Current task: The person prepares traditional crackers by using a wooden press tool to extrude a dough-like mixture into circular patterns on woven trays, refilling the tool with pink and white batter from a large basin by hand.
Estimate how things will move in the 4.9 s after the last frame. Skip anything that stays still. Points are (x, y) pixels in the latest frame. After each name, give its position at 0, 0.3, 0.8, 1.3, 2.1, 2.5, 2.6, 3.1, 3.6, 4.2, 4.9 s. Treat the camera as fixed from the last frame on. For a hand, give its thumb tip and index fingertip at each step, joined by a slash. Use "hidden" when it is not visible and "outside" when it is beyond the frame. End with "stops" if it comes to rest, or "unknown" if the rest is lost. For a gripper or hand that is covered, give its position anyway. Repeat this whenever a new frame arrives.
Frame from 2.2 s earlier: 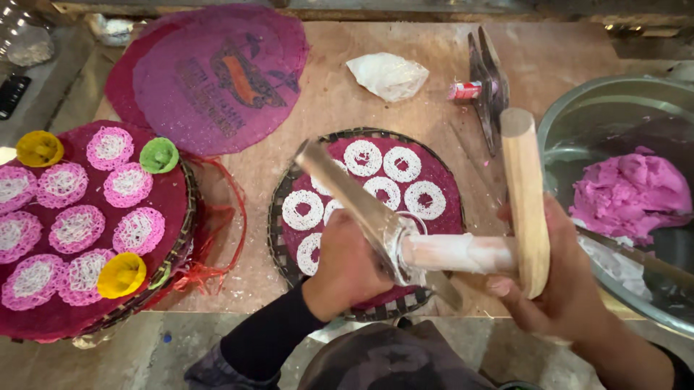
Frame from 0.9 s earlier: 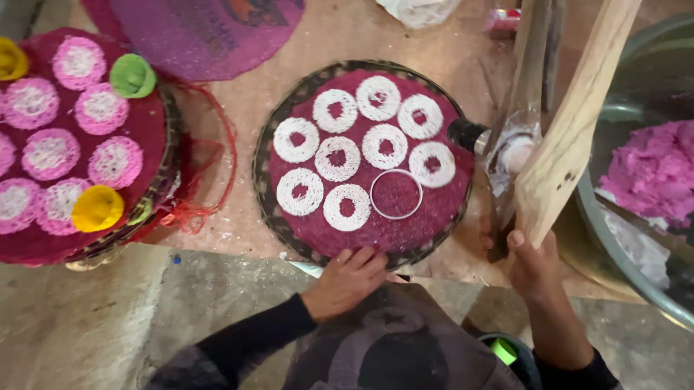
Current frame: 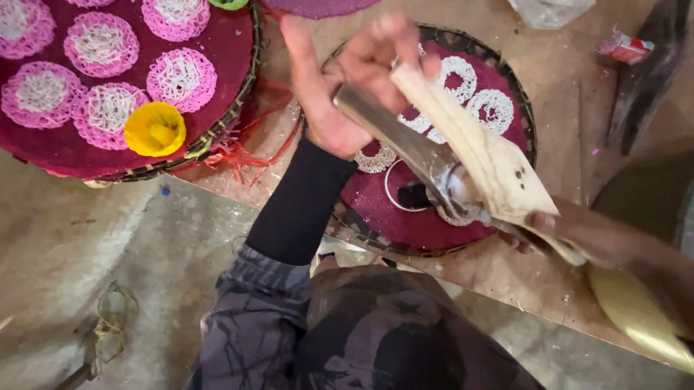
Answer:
pale wooden press plunger: (488, 168) (449, 165) (450, 170) (447, 158) (494, 150) (332, 136) (289, 142) (280, 139) outside outside outside
wooden press barrel with black nozzle: (439, 184) (421, 178) (417, 186) (412, 172) (443, 154) (347, 154) (320, 155) (165, 156) outside outside outside
stained wooden plunger with pink dough: (661, 70) (661, 70) (661, 70) (661, 70) (661, 70) (661, 70) (661, 70) (661, 70) (661, 70) (669, 47) (450, 126)
wooden press barrel with red nozzle: (633, 54) (633, 54) (633, 54) (633, 54) (633, 54) (633, 54) (633, 54) (633, 54) (633, 54) (638, 49) (417, 145)
thin white ring mold: (409, 185) (409, 185) (409, 185) (409, 185) (409, 185) (409, 185) (407, 187) (517, 196) (541, 239) stops
left hand: (285, 23)/(389, 29) (322, 58)/(356, 99) (321, 77)/(341, 106) (325, 68)/(344, 89) (423, 161)/(448, 85) (367, 155)/(352, 125) (334, 155)/(312, 127) (322, 153)/(289, 121) outside outside (476, 174)/(466, 108)
right hand: (539, 219)/(510, 220) (490, 195)/(493, 224) (479, 201)/(495, 230) (475, 197)/(516, 213) (524, 204)/(530, 220) (407, 215)/(425, 155) (400, 219)/(419, 161) (493, 220)/(551, 164) (543, 180)/(595, 149) (641, 55)/outside (504, 207)/(531, 155)

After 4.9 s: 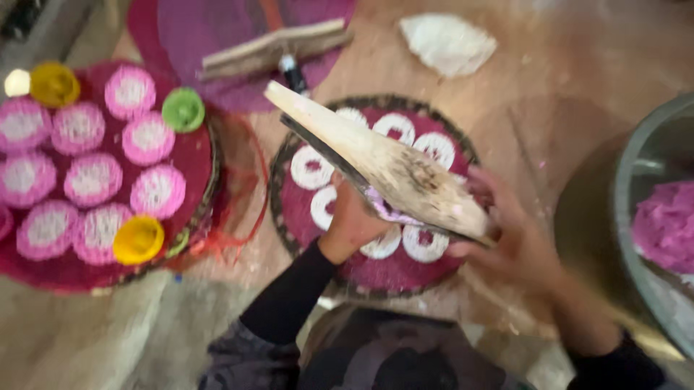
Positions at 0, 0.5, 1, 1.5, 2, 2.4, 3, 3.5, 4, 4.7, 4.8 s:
stained wooden plunger with pink dough: (401, 173) (419, 205) (405, 211) (404, 208) (417, 210) (424, 192) (482, 192) (652, 243) (555, 174) (466, 261) (464, 253)
wooden press barrel with red nozzle: (374, 197) (402, 235) (392, 235) (387, 227) (387, 216) (393, 199) (434, 207) (407, 235) (408, 209) (373, 170) (372, 177)
left hand: (423, 214)/(400, 160) (256, 142)/(314, 153) (283, 152)/(308, 182) (272, 148)/(303, 177) (391, 214)/(396, 206) (372, 241)/(364, 206) (437, 234)/(434, 202) (418, 269)/(423, 235) (457, 225)/(469, 184) (430, 186)/(434, 182) (437, 207)/(438, 190)
right hand: (453, 239)/(466, 188) (475, 239)/(462, 258) (441, 226)/(469, 258) (443, 225)/(471, 245) (454, 239)/(458, 247) (457, 228)/(460, 237) (493, 110)/(504, 75) (623, 230)/(675, 192) outside/(687, 184) (517, 285)/(474, 236) (502, 270)/(479, 242)

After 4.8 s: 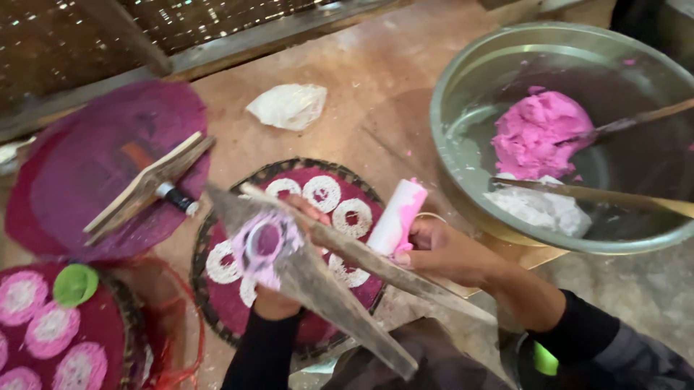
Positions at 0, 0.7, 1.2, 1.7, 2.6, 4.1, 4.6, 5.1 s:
stained wooden plunger with pink dough: (374, 260) (286, 204) (287, 197) (290, 198) (314, 175) (158, 183) (159, 185) (168, 178)
wooden press barrel with red nozzle: (267, 243) (201, 273) (266, 285) (271, 286) (344, 237) (242, 200) (229, 187) (242, 186)
long dough spatula: (634, 121) (634, 121) (642, 127) (614, 158) (587, 142) (333, 203) (333, 229) (352, 237)
left hand: (307, 243)/(305, 228) (199, 211)/(238, 201) (236, 225)/(271, 237) (250, 224)/(286, 237) (312, 187)/(305, 175) (245, 194)/(211, 185) (246, 192)/(206, 184) (209, 185)/(197, 187)
right hand: (399, 258)/(381, 244) (519, 131)/(536, 100) (637, 142)/(648, 148) (584, 167)/(588, 173) (571, 145)/(574, 163) (391, 213)/(357, 187) (361, 234)/(356, 218) (394, 242)/(382, 228)

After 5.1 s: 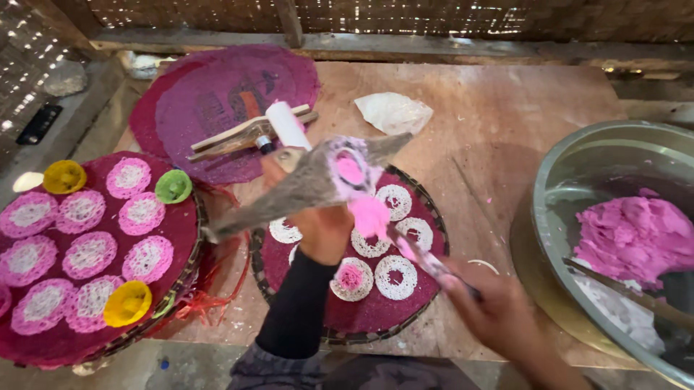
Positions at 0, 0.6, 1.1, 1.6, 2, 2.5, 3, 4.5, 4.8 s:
stained wooden plunger with pink dough: (290, 139) (367, 232) (459, 294) (426, 254) (391, 274) (489, 228) (459, 236) (379, 255) (365, 247)
wooden press barrel with red nozzle: (343, 170) (239, 211) (293, 203) (353, 310) (357, 307) (434, 249) (421, 262) (361, 282) (345, 276)
woven tray with white dough rings: (349, 251) (349, 251) (349, 251) (349, 251) (349, 251) (354, 242) (366, 250) (373, 244) (373, 244)
long dough spatula: (423, 258) (678, 272) hidden hidden hidden hidden hidden hidden hidden
left hand: (320, 159)/(305, 156) (309, 180)/(297, 168) (337, 212)/(319, 194) (378, 335)/(367, 296) (378, 323)/(366, 302) (311, 349)/(312, 332) (397, 372)/(402, 356) (245, 238)/(270, 253) (216, 225)/(255, 229)
right hand: (454, 280)/(447, 261) (637, 248)/(657, 252) (470, 292)/(427, 294) (419, 322)/(437, 241) (423, 338)/(403, 290) (499, 310)/(449, 274) (492, 308)/(468, 283) (426, 263)/(457, 264) (434, 263)/(442, 259)

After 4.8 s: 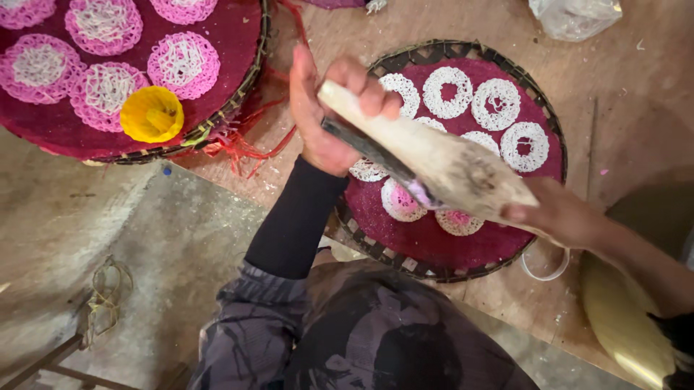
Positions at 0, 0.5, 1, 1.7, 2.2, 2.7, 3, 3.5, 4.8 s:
stained wooden plunger with pink dough: (450, 165) (497, 162) (453, 130) (404, 131) (443, 127) (449, 179) (450, 177) (451, 189) (629, 190)
wooden press barrel with red nozzle: (410, 186) (449, 191) (414, 161) (381, 158) (402, 153) (419, 201) (426, 200) (418, 206) (549, 188)
woven tray with white dough rings: (448, 160) (448, 160) (448, 160) (448, 160) (448, 160) (448, 160) (448, 160) (448, 160) (428, 158)
left hand: (288, 54)/(342, 86) (265, 24)/(380, 80) (268, 16)/(322, 69) (256, 61)/(283, 94) (238, 11)/(298, 76) (325, 84)/(343, 122) (323, 84)/(351, 122) (427, 181)/(433, 158) (468, 288)/(469, 270)
right hand: (507, 213)/(504, 207) (567, 201)/(540, 195) (508, 164)/(476, 172) (459, 143)/(478, 164) (512, 159)/(484, 152) (497, 197)/(500, 214) (503, 199)/(526, 222) (498, 226)/(502, 224) (661, 277)/(622, 292)

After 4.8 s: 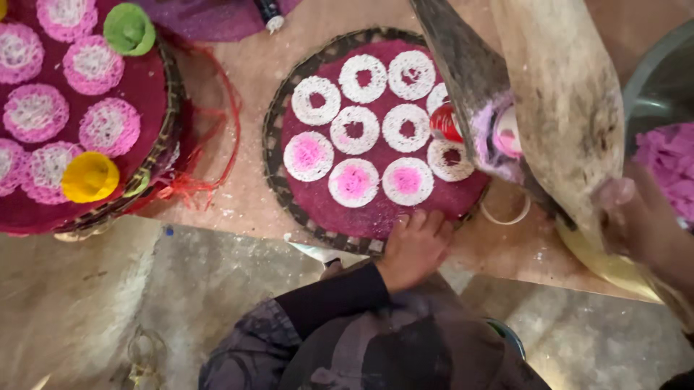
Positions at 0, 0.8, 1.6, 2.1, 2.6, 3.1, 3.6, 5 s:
stained wooden plunger with pink dough: (564, 108) (623, 133) (411, 179) (386, 196) (386, 194) (421, 202) (512, 27) (404, 160)
wooden press barrel with red nozzle: (493, 132) (545, 162) (382, 216) (366, 220) (368, 216) (386, 225) (476, 30) (361, 209)
woven tray with white dough rings: (377, 141) (362, 153) (344, 155) stops
left hand: (448, 250)/(444, 232) (344, 275)/(358, 265) (184, 126)/(278, 94) (251, 138)/(277, 169) (258, 140)/(278, 172) (215, 136)/(292, 145) (299, 251)/(301, 256) (177, 94)/(238, 56)
right hand: (617, 180)/(595, 208) (626, 219)/(586, 219) (483, 203)/(470, 218) (438, 200)/(475, 233) (439, 202)/(472, 220) (496, 248)/(476, 205) (481, 85)/(484, 70) (473, 228)/(447, 224)

